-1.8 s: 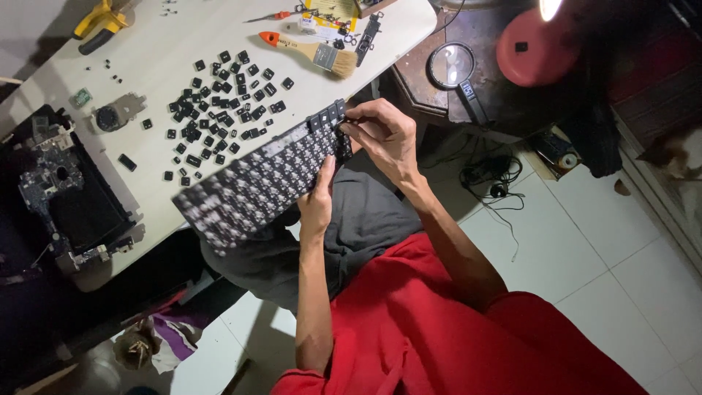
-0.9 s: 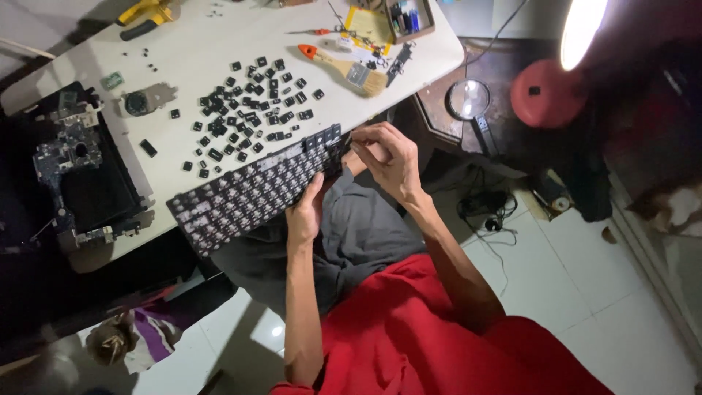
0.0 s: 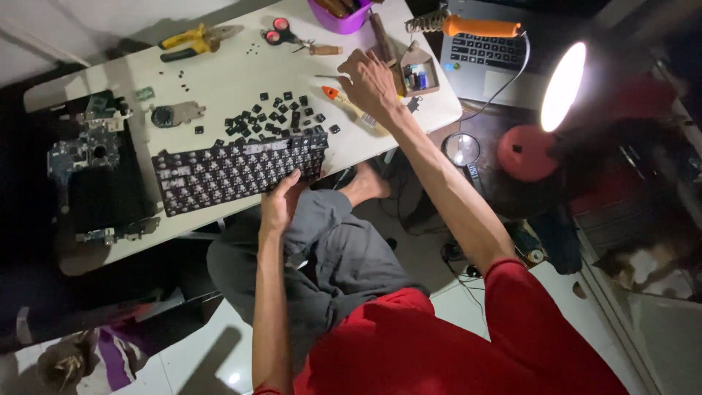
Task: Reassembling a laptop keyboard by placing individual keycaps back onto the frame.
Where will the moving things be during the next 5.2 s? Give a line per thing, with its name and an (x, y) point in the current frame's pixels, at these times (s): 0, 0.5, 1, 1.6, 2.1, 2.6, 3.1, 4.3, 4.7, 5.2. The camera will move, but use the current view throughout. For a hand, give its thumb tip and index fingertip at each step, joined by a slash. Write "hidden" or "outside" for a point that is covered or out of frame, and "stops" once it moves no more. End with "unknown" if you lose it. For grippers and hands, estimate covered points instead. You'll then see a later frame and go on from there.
black laptop keyboard frame: (239, 171) (236, 180) (239, 155) (243, 137) (257, 122) (265, 112) (262, 114) (261, 126) (266, 130) (264, 135)
small red-handled screwdriver: (337, 77) (358, 77) (380, 114) (394, 63) (405, 58) (411, 71) (411, 77) (393, 132) (385, 144) (387, 146)
left hand: (291, 182)/(299, 173) (301, 181)/(299, 170) (319, 154)/(313, 138) (307, 150)/(312, 132) (319, 142)/(321, 126) (323, 138)/(321, 116) (322, 139)/(329, 124) (324, 135)/(320, 135) (334, 142)/(328, 135) (333, 140)/(331, 134)
right hand: (344, 76)/(344, 73) (349, 78)/(352, 66) (388, 112)/(383, 107) (378, 75)/(396, 59) (393, 72)/(395, 57) (383, 80)/(391, 76) (388, 79)/(395, 76) (389, 141)/(385, 134) (383, 149)/(378, 138) (382, 150)/(378, 139)

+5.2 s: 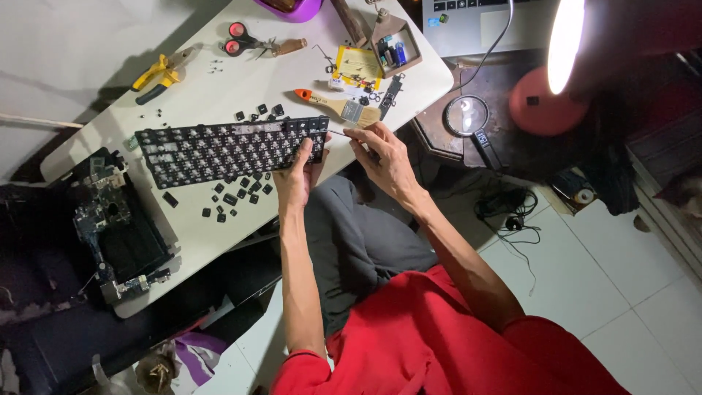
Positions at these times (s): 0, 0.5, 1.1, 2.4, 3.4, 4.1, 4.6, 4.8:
black laptop keyboard frame: (234, 153) (232, 149) (233, 141) (234, 141) (235, 145) (237, 139) (236, 127) (237, 123)
small red-handled screwdriver: (355, 137) (354, 140) (353, 139) (338, 141) (339, 141) (336, 152) (343, 142) (349, 132)
left hand: (306, 140)/(303, 132) (305, 139)/(302, 132) (307, 142)/(300, 132) (313, 141)/(293, 132) (324, 141)/(300, 133) (304, 133)/(295, 134) (330, 137)/(304, 124) (313, 125)/(312, 124)
right hand: (351, 143)/(343, 133) (349, 145)/(341, 136) (352, 143)/(344, 136) (329, 143)/(329, 133) (325, 139)/(326, 132) (325, 138)/(325, 136) (332, 139)/(333, 128) (342, 135)/(340, 121)

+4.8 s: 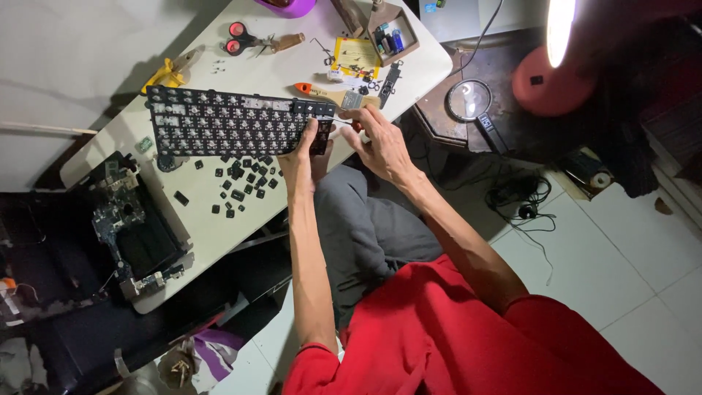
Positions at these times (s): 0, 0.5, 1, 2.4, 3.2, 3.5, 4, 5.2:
left hand: (314, 120)/(314, 120) (330, 122)/(302, 121) (324, 118)/(297, 121) (309, 121)/(295, 123) (310, 120)/(292, 122) (318, 118)/(294, 120) (309, 122)/(295, 122) (309, 122)/(293, 118)

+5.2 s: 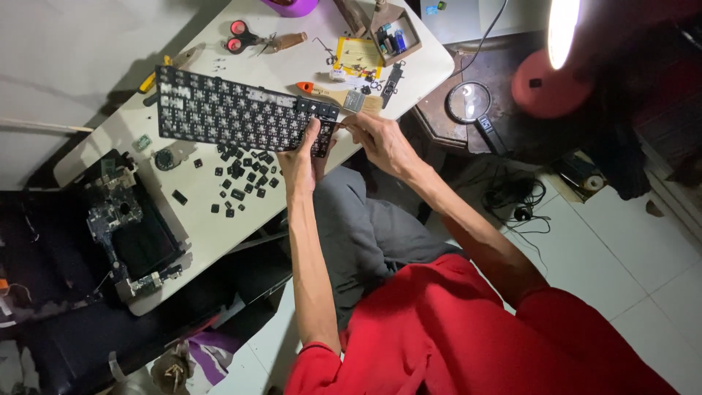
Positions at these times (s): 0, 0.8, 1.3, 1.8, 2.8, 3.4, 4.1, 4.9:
right hand: (353, 128)/(342, 124) (349, 127)/(342, 124) (351, 128)/(343, 123) (355, 128)/(343, 123) (355, 127)/(343, 124) (351, 132)/(344, 127) (351, 129)/(346, 124) (330, 129)/(328, 117)

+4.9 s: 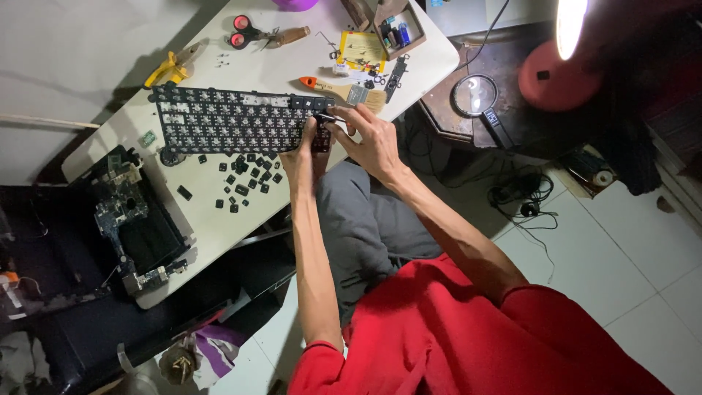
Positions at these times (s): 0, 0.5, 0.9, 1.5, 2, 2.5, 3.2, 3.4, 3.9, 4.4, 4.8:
black keycap: (322, 117) (329, 119) (333, 120) (340, 121) stops
left hand: (318, 120)/(306, 120) (316, 121)/(306, 111) (323, 117)/(289, 112) (319, 114)/(285, 115) (320, 107)/(288, 113) (314, 118)/(292, 114) (322, 125)/(295, 110) (317, 126)/(302, 117) (314, 123)/(296, 119) (310, 126)/(302, 116) (316, 122)/(288, 109)
right hand: (331, 125)/(329, 112) (334, 117)/(333, 117) (347, 117)/(344, 118) (349, 116)/(342, 107) (343, 116)/(338, 116) (343, 114)/(337, 115) (344, 119)/(337, 118) (347, 120)/(333, 115) (349, 122)/(332, 114) (348, 117)/(334, 108) (344, 119)/(344, 124)

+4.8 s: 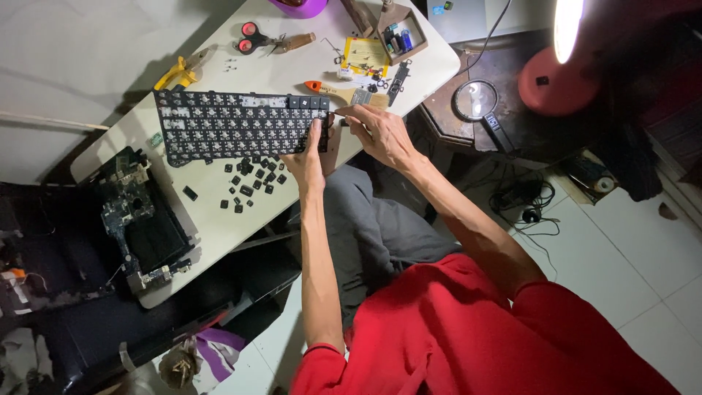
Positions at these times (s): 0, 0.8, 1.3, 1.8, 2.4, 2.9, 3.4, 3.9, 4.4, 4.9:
left hand: (322, 125)/(294, 112) (317, 132)/(288, 121) (312, 119)/(287, 128) (318, 118)/(291, 121) (320, 114)/(289, 121) (322, 120)/(296, 120) (326, 114)/(297, 119) (318, 113)/(290, 120) (319, 116)/(292, 117) (323, 122)/(298, 122)
right hand: (349, 121)/(348, 126) (352, 123)/(345, 127) (348, 121)/(340, 114) (345, 121)/(336, 119) stops

